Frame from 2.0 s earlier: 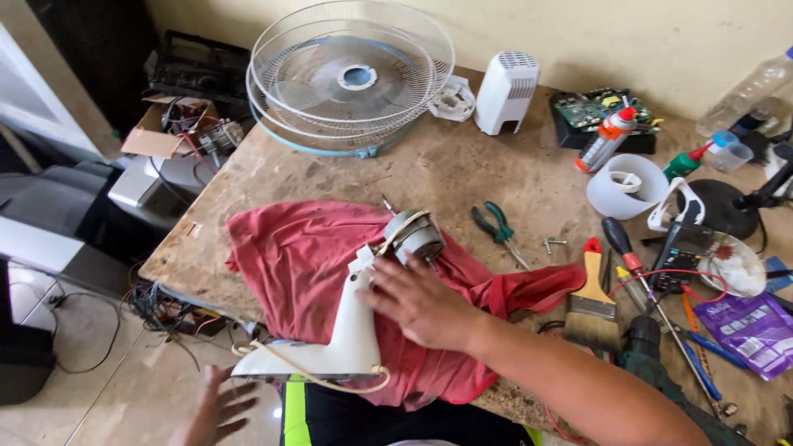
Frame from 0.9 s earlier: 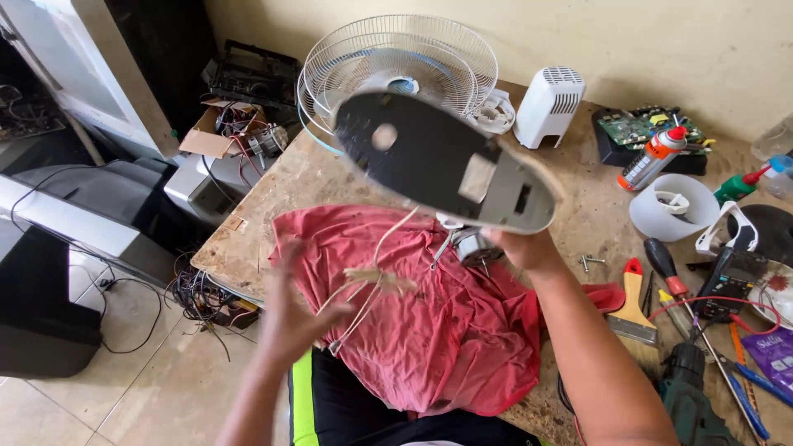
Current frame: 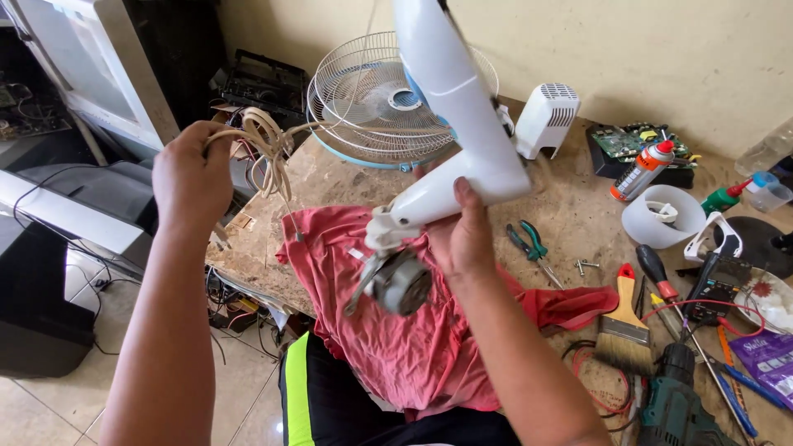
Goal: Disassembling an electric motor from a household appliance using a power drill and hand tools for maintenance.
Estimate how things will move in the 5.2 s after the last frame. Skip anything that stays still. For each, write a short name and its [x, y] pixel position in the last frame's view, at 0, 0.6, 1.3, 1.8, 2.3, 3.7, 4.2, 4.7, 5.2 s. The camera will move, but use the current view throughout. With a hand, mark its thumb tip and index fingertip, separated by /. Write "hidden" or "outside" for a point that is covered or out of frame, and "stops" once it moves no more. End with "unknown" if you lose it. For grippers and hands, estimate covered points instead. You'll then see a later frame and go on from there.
white fan stand: [471, 146] [503, 210] [475, 222] stops
grey metal fan motor: [399, 282] [403, 289] [409, 272] [372, 264] [381, 261] [364, 262] [368, 261] [371, 252] [358, 257]
beige power cord: [263, 142] [379, 172] [404, 168] stops
green cordless drill: [679, 404] [679, 404] [679, 404] [708, 402] hidden [459, 302] [477, 309] [458, 291] [473, 305]
metal motor end cover: [408, 290] [414, 295] [418, 276] [384, 267] [387, 264] [369, 267] [373, 265] [377, 256] hidden
left hand: [232, 140]/[240, 135] [384, 145]/[397, 141] [430, 283]/[393, 235] [385, 290]/[357, 246] [403, 286]/[386, 233] [381, 269]/[375, 240] [377, 273]/[370, 244] [386, 273]/[369, 236] [522, 250]/[547, 244]
right hand: [463, 180]/[461, 160] [493, 208]/[478, 214] [655, 427]/[665, 375] [746, 422]/[769, 381] unknown

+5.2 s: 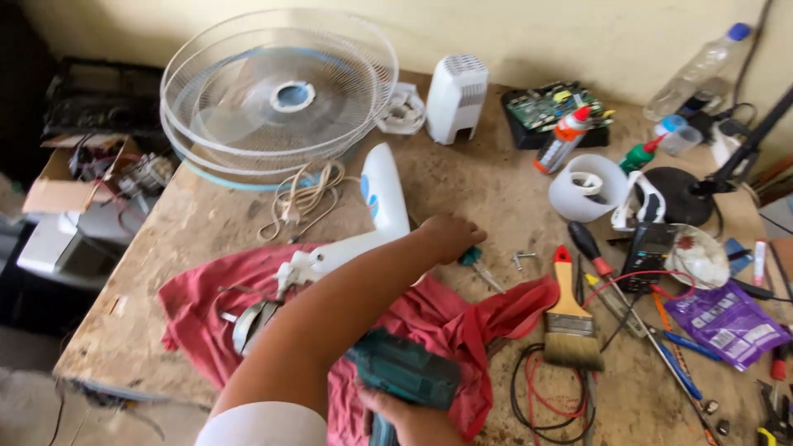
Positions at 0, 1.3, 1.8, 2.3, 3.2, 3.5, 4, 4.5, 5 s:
green cordless drill: [403, 372] hidden hidden [425, 360] [437, 349] [436, 347] [439, 357] [447, 356] [464, 373]
green-handled pliers: [472, 259] [191, 261] [245, 243] [242, 240] [262, 244] [257, 241] [252, 236] [248, 241] [247, 241]
left hand: [455, 251]/[479, 237] [178, 228]/[165, 220] [243, 212]/[239, 175] [243, 205]/[250, 187] [281, 214]/[284, 193] [272, 211]/[270, 195] [269, 219]/[270, 195] [264, 220]/[266, 198] [263, 224]/[261, 199]

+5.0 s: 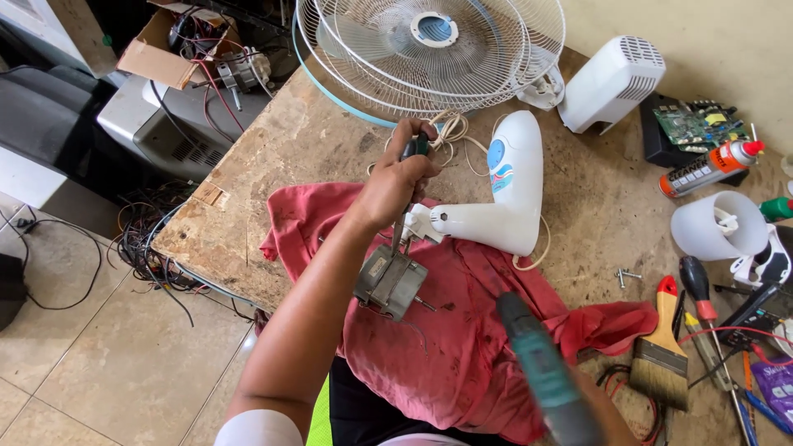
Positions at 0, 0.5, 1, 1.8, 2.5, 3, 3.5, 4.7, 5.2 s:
green cordless drill: [545, 372] [491, 374] [491, 374] [491, 374] [491, 374] [491, 374] [493, 359] hidden [510, 347]
green-handled pliers: [409, 180] [407, 182] [408, 180] [501, 201] [652, 237] [658, 231] [372, 263] [353, 319] [286, 287]
small silver screw: hidden hidden [424, 268] [629, 274] hidden hidden hidden hidden hidden
left hand: [431, 167]/[433, 140] [428, 171]/[428, 140] [430, 173]/[428, 135] [522, 166]/[510, 128] [667, 220]/[665, 201] [666, 209]/[654, 195] [368, 257]/[336, 227] [366, 325]/[333, 305] [280, 286]/[248, 269]
right hand: [540, 414]/[539, 353] [502, 350]/[492, 319] [422, 268]/[426, 264] [632, 277]/[636, 274] [657, 327]/[659, 319] [559, 422]/[571, 368] [539, 397]/[531, 338] unknown

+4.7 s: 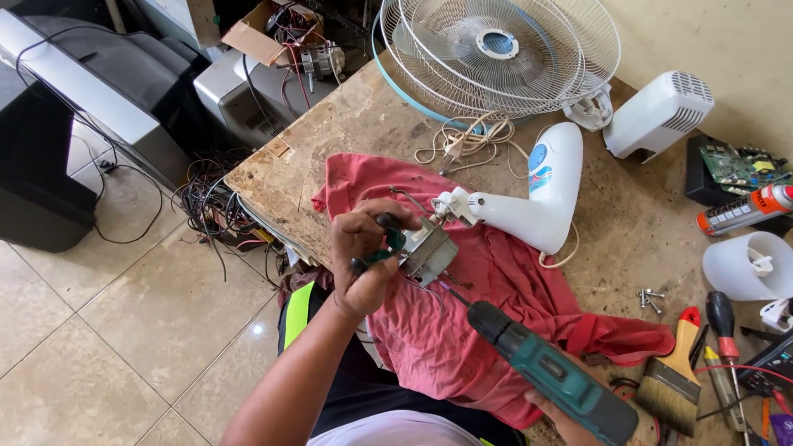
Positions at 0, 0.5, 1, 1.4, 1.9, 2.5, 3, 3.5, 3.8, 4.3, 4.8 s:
green cordless drill: hidden [519, 342] [522, 347] [552, 318] [513, 364] [507, 364] [505, 362] [508, 365] [506, 361] [507, 365] [509, 373]
green-handled pliers: [388, 245] [334, 217] [330, 216] [326, 213] [335, 204] [320, 207] [319, 219] [315, 218] [317, 214] [318, 213] [323, 224]
left hand: [397, 254]/[374, 230] [329, 216]/[308, 193] [315, 213]/[294, 192] [312, 213]/[291, 189] [339, 221]/[320, 169] [322, 218]/[298, 190] [311, 229]/[292, 189] [305, 225]/[309, 186] [312, 227]/[316, 184] [312, 227]/[319, 185] [322, 238]/[326, 198]

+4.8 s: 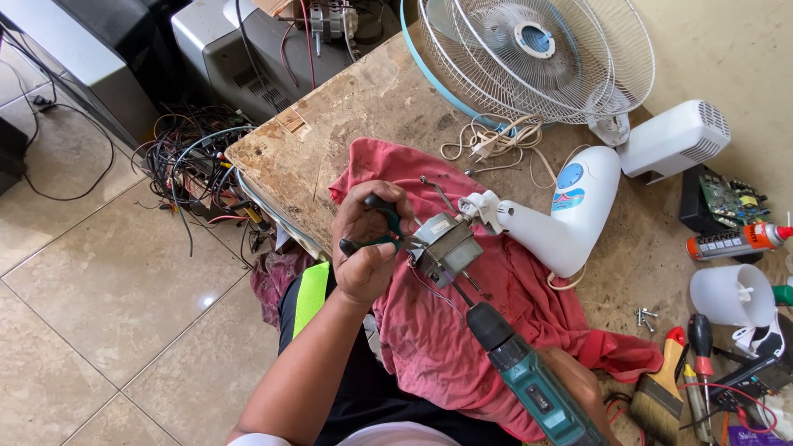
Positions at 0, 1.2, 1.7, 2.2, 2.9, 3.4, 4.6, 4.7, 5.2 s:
grey metal fan motor: [445, 249] [445, 249] [445, 249] [445, 249] [445, 249] [445, 249] [437, 252] [436, 252] [416, 242]
green cordless drill: [540, 390] [560, 384] [560, 384] [560, 384] [560, 384] [560, 384] [538, 390] [551, 393] [656, 248]
green-handled pliers: [389, 230] [389, 236] [390, 240] [488, 223] [679, 287] [680, 276] [628, 260] stops
metal motor end cover: [456, 256] [456, 256] [456, 256] [456, 256] [456, 256] [456, 256] [450, 265] [448, 264] [427, 258]
small silver screw: [451, 284] [450, 268] [457, 279] [667, 320] [681, 336] [678, 335] hidden hidden hidden
left hand: [389, 248]/[393, 200] [398, 256]/[400, 206] [394, 259]/[399, 208] [532, 248]/[542, 183] [710, 289]/[712, 262] [709, 274]/[715, 261] [437, 266]/[416, 233] [434, 266]/[413, 234] [404, 256]/[391, 236]
right hand: [528, 373]/[522, 371] [440, 274]/[450, 267] [459, 292]/[463, 288] [631, 325]/[641, 324] [636, 332]/[639, 331] [636, 339]/[640, 336] [563, 412]/[560, 367] [578, 417]/[579, 372] [652, 278]/[679, 256]

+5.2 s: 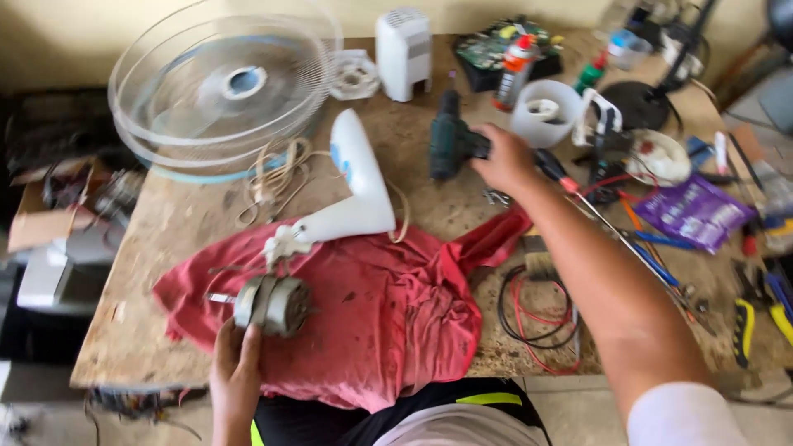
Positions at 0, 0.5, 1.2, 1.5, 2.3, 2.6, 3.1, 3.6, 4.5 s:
metal motor end cover: [290, 307] [287, 312] [279, 305] [282, 306] [328, 305] [351, 301] [356, 307] [355, 308] [360, 299]
left hand: [252, 331]/[242, 321] [249, 326]/[242, 317] [245, 312]/[241, 303] [244, 317]/[243, 307] [240, 314]/[239, 304] [239, 314]/[238, 303] [240, 314]/[242, 305] stops
right hand: [469, 162]/[470, 129] [466, 155]/[468, 131] [268, 349]/[270, 274] [271, 345]/[275, 278] [319, 344]/[320, 272] [355, 340]/[346, 265] [360, 344]/[355, 274] [360, 346]/[356, 278] [276, 343]/[275, 270]

